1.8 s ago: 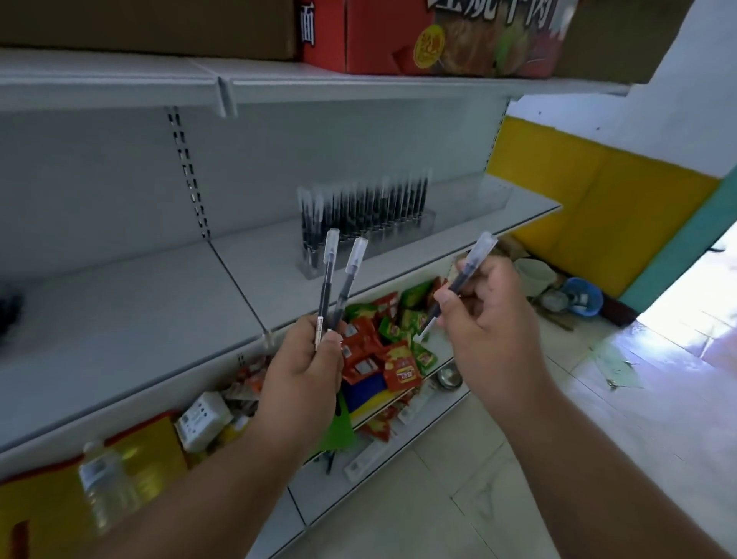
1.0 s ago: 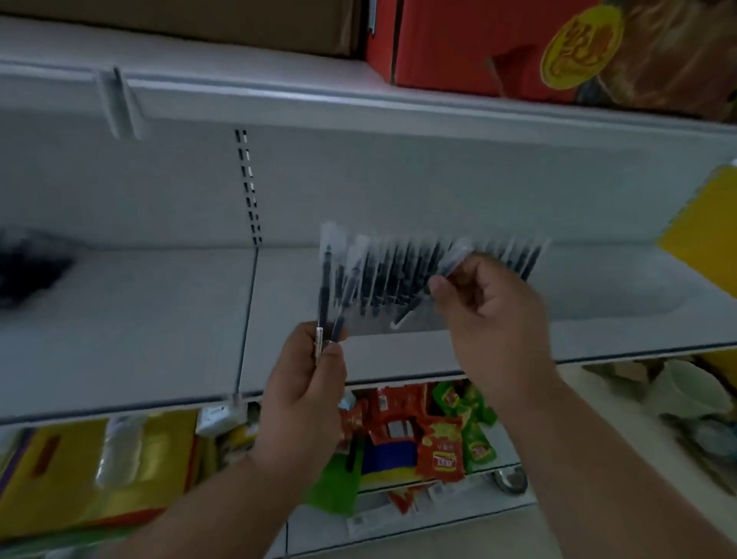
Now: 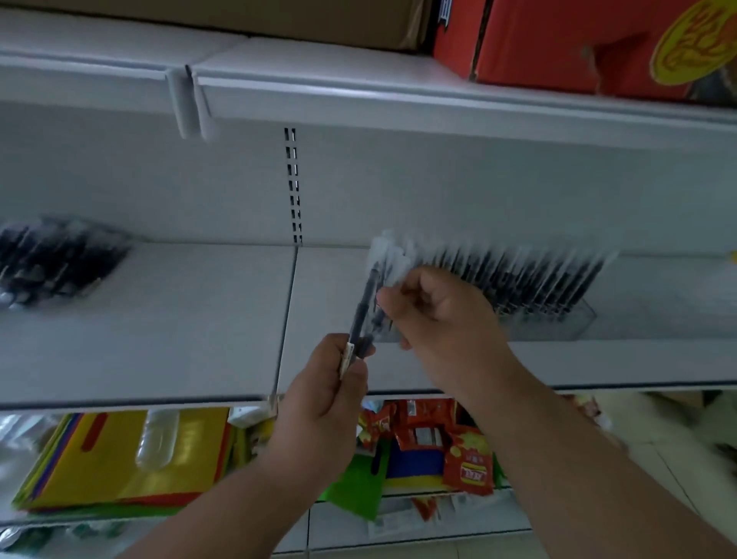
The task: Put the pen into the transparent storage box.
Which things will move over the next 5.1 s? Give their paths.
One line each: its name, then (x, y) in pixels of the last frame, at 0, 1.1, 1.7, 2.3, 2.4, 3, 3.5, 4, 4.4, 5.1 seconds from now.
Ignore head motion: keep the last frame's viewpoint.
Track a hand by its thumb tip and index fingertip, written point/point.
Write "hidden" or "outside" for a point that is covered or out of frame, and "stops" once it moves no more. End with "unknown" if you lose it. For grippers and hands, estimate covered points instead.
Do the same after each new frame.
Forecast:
black pen with clear cap: (386, 302) (420, 291) hidden hidden hidden hidden hidden hidden hidden hidden
black pen with clear cap: (363, 309) (303, 309) (423, 309) (457, 266) (452, 267) (433, 290) hidden hidden hidden hidden
left hand: (357, 361)/(375, 357) (296, 363)/(313, 360) (404, 355)/(425, 360) (395, 348)/(397, 315) (395, 347)/(399, 317) (390, 349)/(396, 316) (377, 378)/(368, 346) (140, 511)/(131, 475) outside outside
right hand: (381, 291)/(390, 309) (416, 274)/(430, 294) (429, 280)/(428, 300) (448, 253)/(463, 267) (448, 248)/(464, 263) (420, 286)/(440, 293) (419, 320)/(424, 292) (154, 409)/(155, 345) outside outside

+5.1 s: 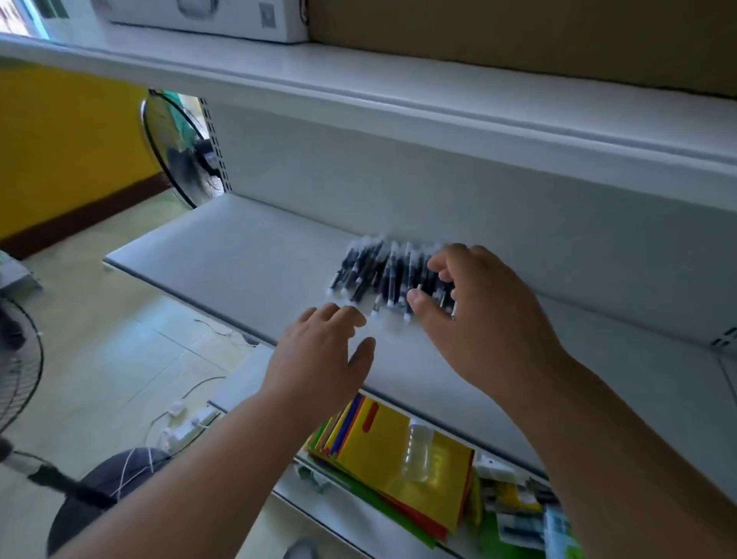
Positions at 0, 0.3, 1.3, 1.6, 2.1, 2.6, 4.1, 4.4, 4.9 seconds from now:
black pen with clear cap: hidden hidden hidden hidden (395, 261) (430, 245) outside outside outside
black pen with clear cap: hidden hidden (346, 248) (335, 228) (320, 232) (343, 238) outside outside outside
black pen with clear cap: hidden hidden (338, 246) (314, 239) (299, 244) (327, 247) outside outside outside
left hand: (371, 332)/(365, 316) (336, 276)/(329, 270) (340, 263)/(321, 273) (311, 259)/(322, 262) (298, 263)/(309, 265) (330, 266)/(333, 272) outside outside outside
right hand: (410, 289)/(428, 267) (367, 269)/(387, 254) (369, 278)/(391, 264) (379, 276)/(393, 271) (387, 291)/(388, 286) (392, 281)/(402, 276) outside outside outside

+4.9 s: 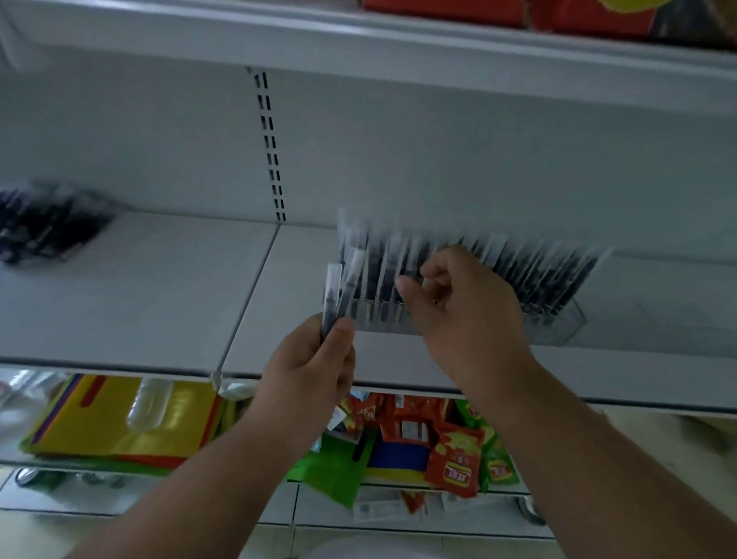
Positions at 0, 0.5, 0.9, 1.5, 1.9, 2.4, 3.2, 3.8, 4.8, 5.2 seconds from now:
black pen with clear cap: (349, 293) (455, 283) (432, 265) hidden hidden hidden hidden hidden hidden hidden
black pen with clear cap: (329, 309) (334, 324) (310, 310) (389, 323) (483, 261) (444, 280) hidden hidden hidden hidden
left hand: (347, 325)/(338, 354) (346, 337)/(336, 372) (324, 323)/(314, 355) (392, 337)/(379, 366) (396, 335)/(387, 305) (387, 343)/(394, 306) (287, 397)/(286, 367) outside outside outside
right hand: (398, 278)/(419, 280) (498, 247)/(491, 268) (431, 231)/(445, 245) (392, 305)/(394, 323) (514, 232)/(502, 245) (447, 261)/(450, 269) (341, 328)/(353, 291) outside outside outside

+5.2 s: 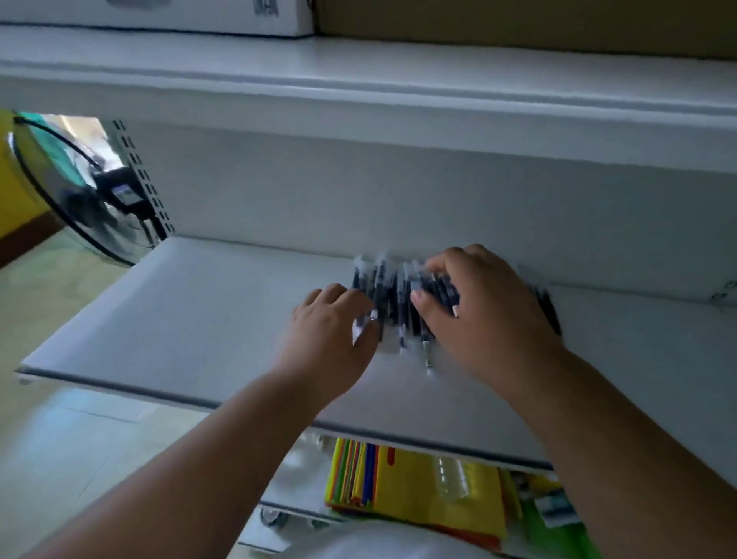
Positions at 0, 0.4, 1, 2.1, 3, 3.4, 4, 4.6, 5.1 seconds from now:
black pen with clear cap: hidden hidden hidden (514, 312) hidden outside outside outside hidden
black pen with clear cap: hidden hidden hidden (389, 293) outside outside outside outside outside
black pen with clear cap: hidden hidden hidden (400, 298) outside outside outside outside outside
left hand: (371, 318)/(367, 313) (362, 298)/(347, 288) (361, 298)/(344, 308) (390, 330)/(402, 336) outside outside outside outside outside
right hand: (416, 291)/(428, 273) (418, 294)/(436, 280) (419, 297)/(435, 284) (491, 358)/(492, 360) unknown

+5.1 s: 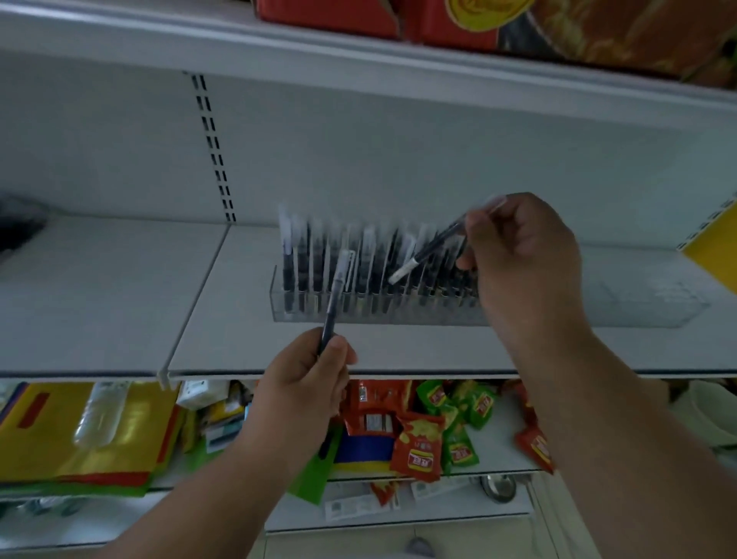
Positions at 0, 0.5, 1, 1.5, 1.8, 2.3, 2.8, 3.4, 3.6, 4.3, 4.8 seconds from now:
black pen with clear cap: (446, 240) (424, 256) hidden hidden hidden hidden hidden hidden hidden hidden hidden
black pen with clear cap: (335, 303) (336, 299) (375, 286) (488, 233) (453, 258) (430, 269) hidden hidden hidden hidden hidden
left hand: (333, 338)/(351, 367) (334, 340)/(352, 362) (372, 323)/(390, 347) (410, 309)/(398, 301) (401, 319)/(389, 295) (391, 326)/(388, 295) (385, 354)/(374, 317) (96, 538)/(80, 505) outside outside outside
right hand: (474, 210)/(469, 225) (423, 229)/(435, 239) (410, 253)/(423, 267) (506, 200)/(507, 219) (449, 234)/(458, 251) (427, 258)/(446, 276) (434, 305)/(444, 279) (103, 431)/(123, 391) outside outside outside

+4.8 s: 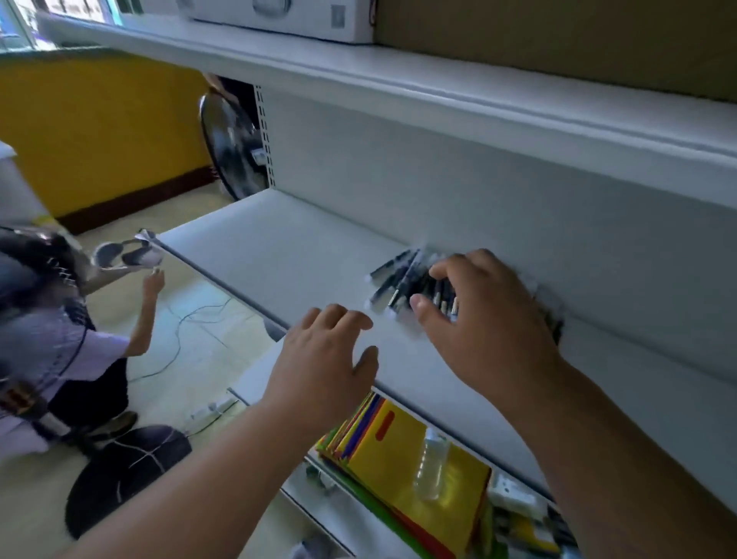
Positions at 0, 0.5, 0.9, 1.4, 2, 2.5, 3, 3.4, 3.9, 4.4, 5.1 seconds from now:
pair of black pens with clear caps: hidden hidden (393, 260) (366, 234) (364, 253) (440, 288) (628, 421) outside outside outside outside
black pen with clear cap: hidden hidden hidden hidden (413, 267) (480, 309) outside outside hidden hidden outside
left hand: (374, 345)/(370, 327) (384, 292)/(376, 265) (383, 269)/(370, 271) (348, 258)/(343, 271) (346, 277)/(358, 274) (410, 325)/(433, 318) (587, 474)/(622, 459) outside outside outside unknown
right hand: (414, 296)/(431, 278) (413, 273)/(436, 270) (411, 265)/(436, 261) (396, 278)/(409, 281) (408, 298)/(420, 292) (481, 333)/(468, 330) outside outside unknown

